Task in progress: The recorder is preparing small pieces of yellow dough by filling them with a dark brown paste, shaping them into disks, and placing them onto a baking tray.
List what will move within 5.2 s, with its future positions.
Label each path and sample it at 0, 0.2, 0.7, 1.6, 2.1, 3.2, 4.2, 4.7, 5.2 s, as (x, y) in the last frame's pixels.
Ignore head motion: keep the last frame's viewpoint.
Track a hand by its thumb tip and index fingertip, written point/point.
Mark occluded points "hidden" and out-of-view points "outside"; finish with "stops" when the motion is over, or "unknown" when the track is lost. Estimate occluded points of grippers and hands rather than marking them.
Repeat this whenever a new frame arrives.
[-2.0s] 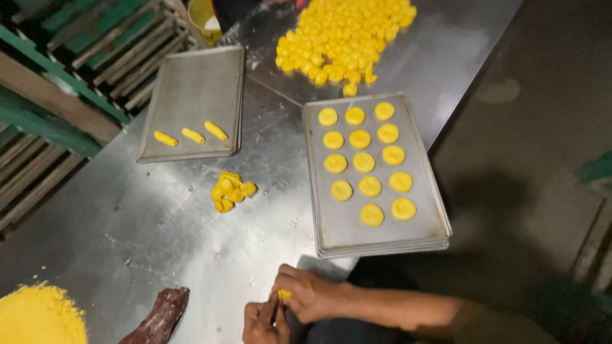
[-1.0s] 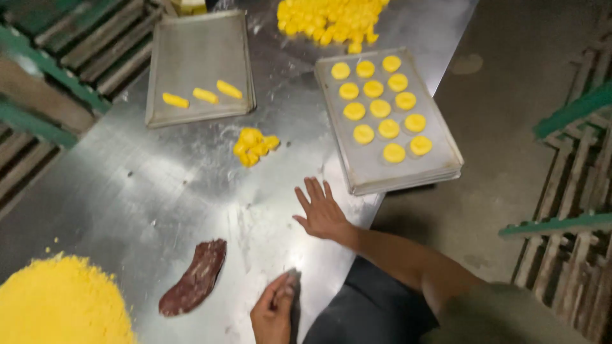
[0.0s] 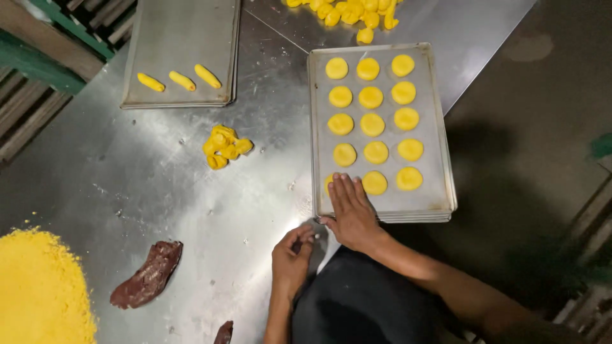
metal baking tray with dough disks: (381, 130) (381, 130) (371, 139) (348, 132) (608, 14) hidden hidden hidden hidden
yellow dough piece: (332, 184) (363, 167) (371, 184) (371, 184) (371, 184) (371, 184) hidden hidden hidden
left hand: (309, 238)/(309, 224) (322, 220)/(316, 207) (308, 210)/(302, 208) unknown
right hand: (322, 221)/(332, 184) (332, 223)/(336, 185) (436, 185)/(441, 186) (421, 198)/(418, 166) outside unknown

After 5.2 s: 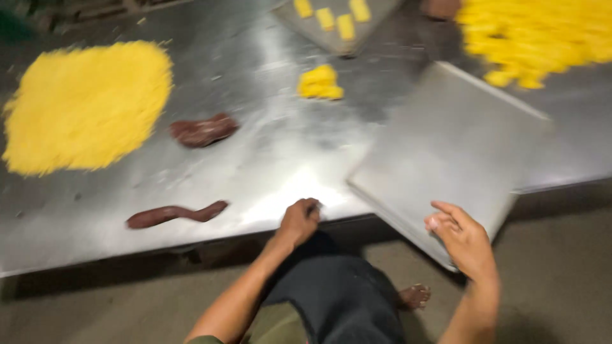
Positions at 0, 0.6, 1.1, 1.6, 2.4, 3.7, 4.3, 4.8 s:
rope of dark brown paste: (178, 213) (177, 217) (242, 177) (259, 162) (236, 173) (244, 154) (237, 167) (221, 167)
yellow dough piece: hidden hidden hidden hidden hidden hidden (271, 114) (230, 199)
left hand: (317, 212)/(317, 203) (186, 225)/(170, 210) (248, 191)/(237, 170) (248, 168)/(236, 149) (227, 155)/(212, 136) (244, 157)/(238, 142) (269, 114)/(268, 112) (224, 193)/(226, 193)
right hand: (426, 224)/(426, 207) (208, 234)/(196, 211) (260, 200)/(262, 169) (269, 168)/(267, 142) (238, 165)/(244, 141) (284, 169)/(286, 161) (294, 168)/(294, 164) (296, 150)/(294, 148)

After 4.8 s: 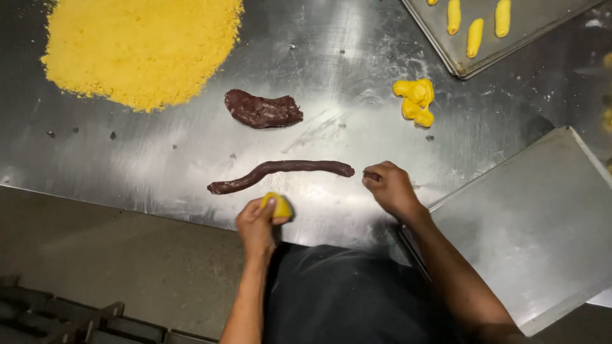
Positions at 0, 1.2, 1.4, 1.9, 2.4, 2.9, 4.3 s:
yellow dough piece: (276, 206) (305, 188) (320, 198) (350, 206) (357, 203) hidden (606, 199)
left hand: (272, 199)/(273, 196) (304, 193)/(302, 176) (318, 201)/(319, 183) (345, 213)/(351, 195) (329, 217)/(343, 188) (272, 196)/(281, 180) (338, 195)/(334, 187)
right hand: (366, 180)/(364, 176) (350, 163)/(344, 157) (342, 188)/(338, 169) (354, 208)/(356, 199) (355, 210)/(357, 202) (370, 181)/(396, 174) (585, 202)/outside

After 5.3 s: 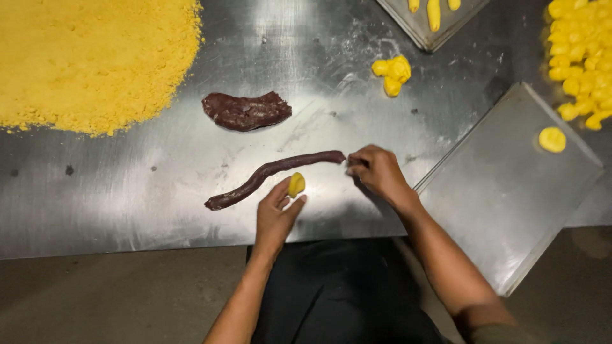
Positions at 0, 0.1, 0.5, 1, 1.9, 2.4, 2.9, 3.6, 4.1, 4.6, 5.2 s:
rope of dark brown paste: (270, 168) (270, 168) (270, 168) (270, 168) (270, 168) (270, 168) (270, 168) (270, 168) (281, 170) (284, 176) (284, 176)
yellow dough piece: (296, 184) (322, 177) (384, 191) (371, 190) (363, 189) (357, 188) (535, 186) (548, 176) stops
yellow dough piece: hidden hidden hidden hidden hidden hidden (408, 134) (311, 183) (245, 207) (348, 183) (385, 203)
left hand: (301, 194)/(292, 178) (332, 195)/(317, 168) (395, 192)/(389, 176) (380, 197)/(382, 181) (301, 212)/(305, 197) (367, 134)/(365, 124) (418, 126)/(406, 128) (314, 185)/(309, 167) (247, 203)/(248, 198) (355, 205)/(349, 176) (384, 202)/(387, 191)
right hand: (355, 171)/(354, 160) (358, 178)/(354, 170) (394, 185)/(389, 173) (381, 188)/(383, 183) (355, 153)/(376, 136) (356, 174)/(370, 160) (548, 188)/(550, 180) (482, 156)/(478, 147) (335, 167)/(339, 155) (366, 192)/(360, 185) (402, 214)/(400, 191)

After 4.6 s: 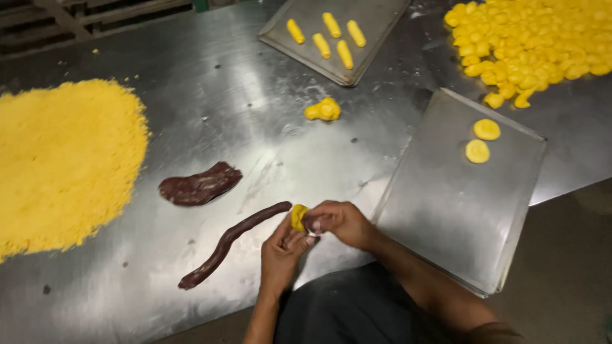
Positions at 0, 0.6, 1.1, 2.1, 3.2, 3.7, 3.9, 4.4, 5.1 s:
rope of dark brown paste: (229, 235) (229, 235) (229, 235) (229, 235) (229, 235) (229, 235) (243, 221) (239, 243) (239, 243)
yellow dough piece: (299, 218) (340, 224) (331, 218) hidden (472, 169) (483, 174) stops
yellow dough piece: hidden hidden hidden hidden (315, 212) (256, 230) (244, 241) (262, 219) (366, 233)
left hand: (309, 237)/(297, 211) (339, 223)/(339, 212) (323, 235)/(325, 205) (307, 200)/(310, 192) (326, 202)/(317, 199) (259, 230)/(252, 214) (241, 239)/(238, 229) (269, 236)/(255, 215) (367, 236)/(369, 222)
right hand: (315, 221)/(308, 216) (355, 230)/(344, 209) (331, 232)/(329, 212) (321, 205)/(343, 178) (465, 178)/(477, 161) (323, 197)/(320, 185) (287, 202)/(286, 189) (297, 211)/(294, 207) (385, 238)/(377, 219)

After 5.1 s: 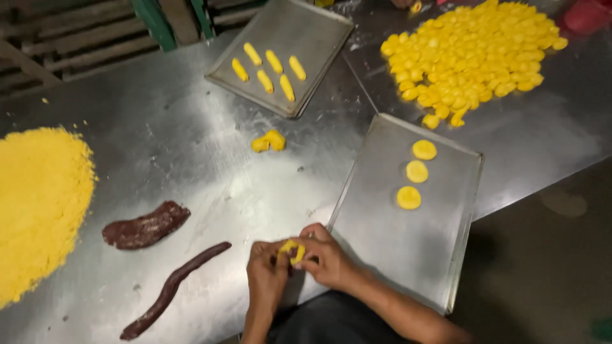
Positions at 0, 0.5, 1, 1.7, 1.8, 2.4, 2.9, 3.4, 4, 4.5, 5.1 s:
rope of dark brown paste: (174, 281) (174, 281) (174, 281) (174, 281) (174, 281) (174, 281) (174, 281) (174, 281) (180, 250) (165, 282) (165, 282)
yellow dough piece: (292, 252) (282, 249) (282, 248) (276, 256) (275, 257) (399, 210) (396, 203) stops
yellow dough piece: hidden hidden hidden hidden hidden hidden (320, 191) (195, 263) (117, 280) (155, 264) (286, 252)
small clump of yellow dough pieces: (269, 141) (269, 141) (269, 141) (269, 141) (269, 141) (282, 155) (284, 200) (284, 167) (279, 164) stops
left hand: (287, 256)/(288, 242) (275, 268)/(272, 239) (220, 267)/(225, 250) (236, 202)/(240, 193) (253, 179)/(255, 169) (288, 145)/(284, 143) (275, 189)/(278, 185) (203, 232)/(211, 223) (111, 286)/(124, 267) (153, 266)/(160, 255) (285, 255)/(282, 238)
right hand: (300, 257)/(292, 239) (279, 264)/(273, 249) (282, 257)/(283, 252) (250, 238)/(262, 215) (268, 255)/(271, 240) (400, 215)/(404, 201) (326, 199)/(327, 178) (260, 165)/(260, 160) (194, 238)/(192, 225) (217, 239)/(215, 234) (290, 248)/(287, 235)

